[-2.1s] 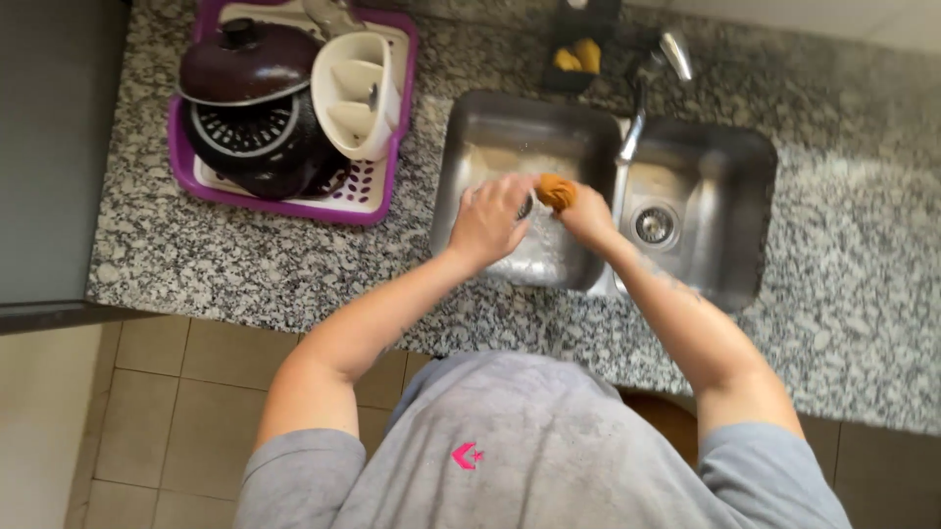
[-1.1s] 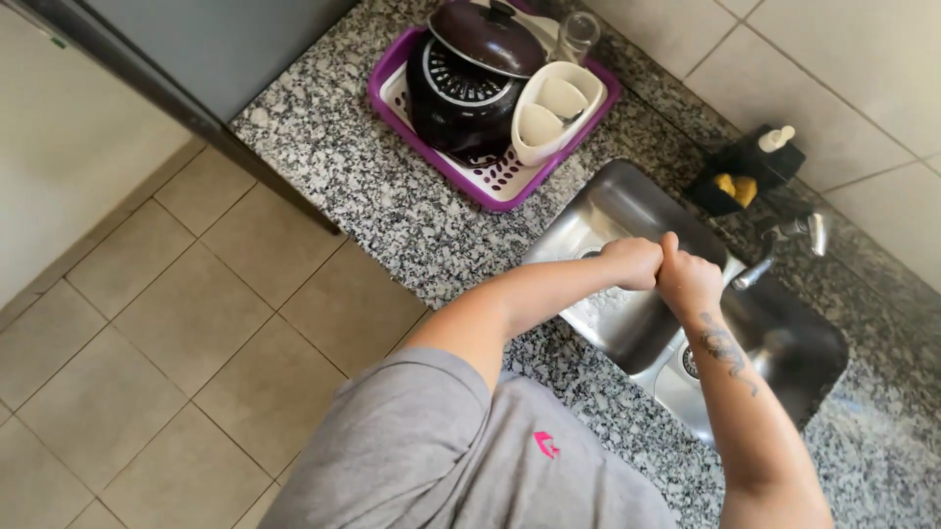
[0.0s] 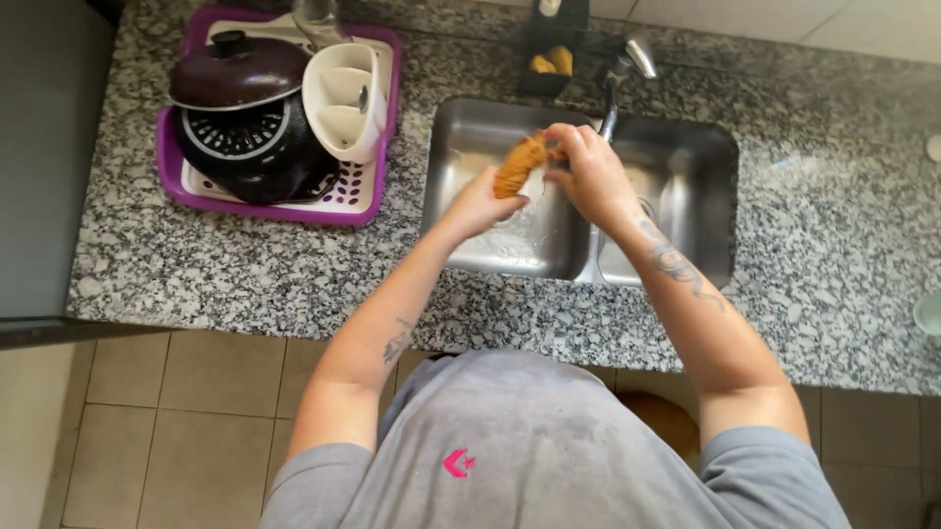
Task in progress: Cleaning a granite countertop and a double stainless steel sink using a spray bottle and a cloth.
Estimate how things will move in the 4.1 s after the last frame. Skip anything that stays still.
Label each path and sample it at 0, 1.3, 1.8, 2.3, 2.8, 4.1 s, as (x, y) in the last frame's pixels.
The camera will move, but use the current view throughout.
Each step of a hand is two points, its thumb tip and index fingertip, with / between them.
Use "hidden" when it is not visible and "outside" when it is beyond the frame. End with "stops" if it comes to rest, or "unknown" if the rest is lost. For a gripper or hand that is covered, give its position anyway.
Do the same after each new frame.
orange cloth: (520, 163) (492, 203) (527, 189) (547, 227) (542, 212) outside
left hand: (534, 206)/(519, 185) (451, 203)/(453, 176) (460, 182)/(487, 181) (453, 230)/(451, 197) (490, 162)/(495, 175) (565, 88)/(513, 41)
right hand: (546, 180)/(552, 143) (560, 182)/(552, 172) (611, 174)/(610, 142) (620, 227)/(616, 210) (623, 179)/(606, 175) outside

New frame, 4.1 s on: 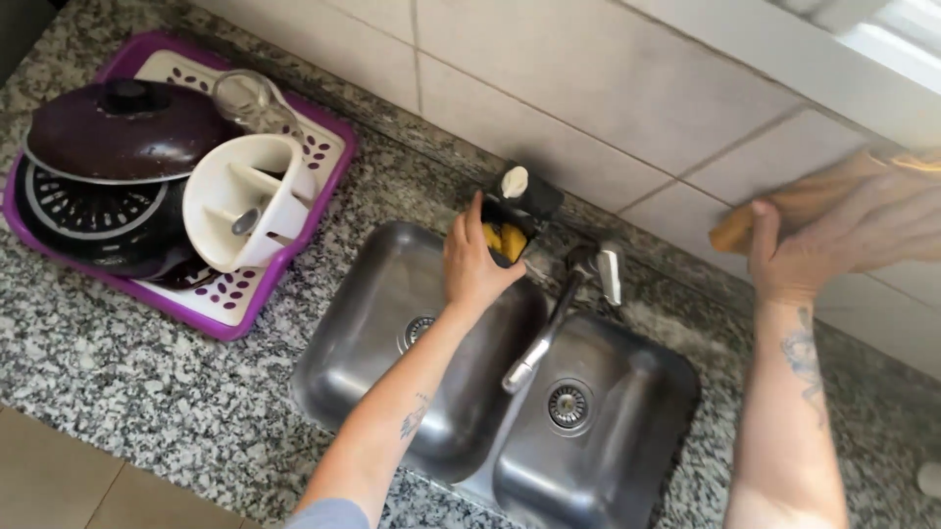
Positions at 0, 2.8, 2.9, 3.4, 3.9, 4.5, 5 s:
orange cloth: (823, 198) (830, 278) (770, 270) (831, 391) outside (624, 303) (361, 266)
black soap dispenser with yellow sponge: (513, 217) (408, 302) (421, 308) (491, 318) (454, 324) (361, 343) (263, 388)
left hand: (522, 261)/(476, 193) (417, 349)/(352, 290) (428, 357)/(367, 296) (494, 362)/(457, 300) (459, 372)/(418, 317) (375, 398)/(310, 336) (274, 443)/(224, 377)
right hand: (760, 206)/(887, 182) (827, 259)/(833, 253) (747, 262)/(754, 254) (843, 410)/(845, 375) (831, 510)/(857, 503) (585, 314)/(589, 298) (334, 284)/(337, 258)

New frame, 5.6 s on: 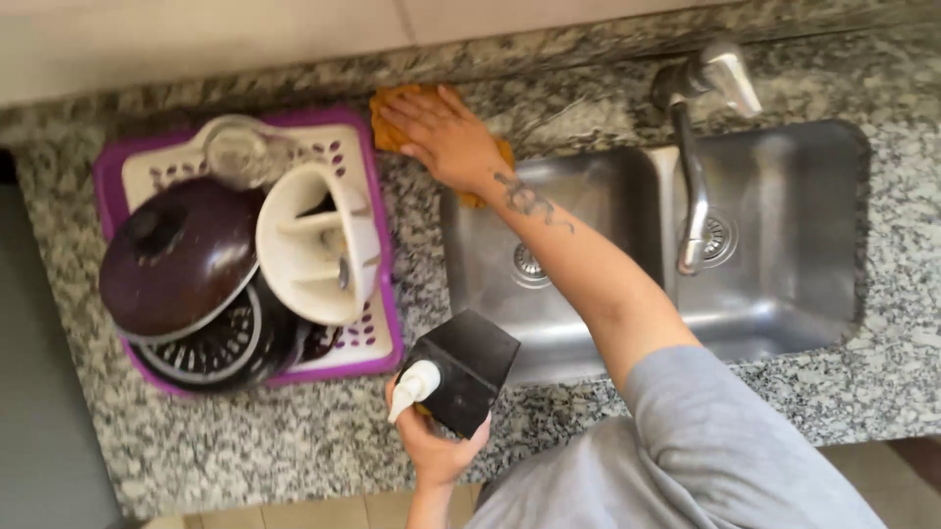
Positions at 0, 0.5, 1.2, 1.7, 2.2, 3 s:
orange cloth: (426, 135) (647, 142) (883, 104) outside (607, 413) (823, 437)
black soap dispenser with yellow sponge: (456, 375) (492, 216) (563, 103) stops
left hand: (484, 412)/(417, 370) (529, 255)/(450, 214) (613, 141)/(548, 107) (589, 328)/(579, 310) (494, 479)/(492, 462) (578, 497)/(583, 482)
right hand: (401, 147)/(384, 110) (641, 155)/(642, 119) (861, 64)/(921, 34) outside (568, 433)/(587, 378) (820, 420)/(840, 398)

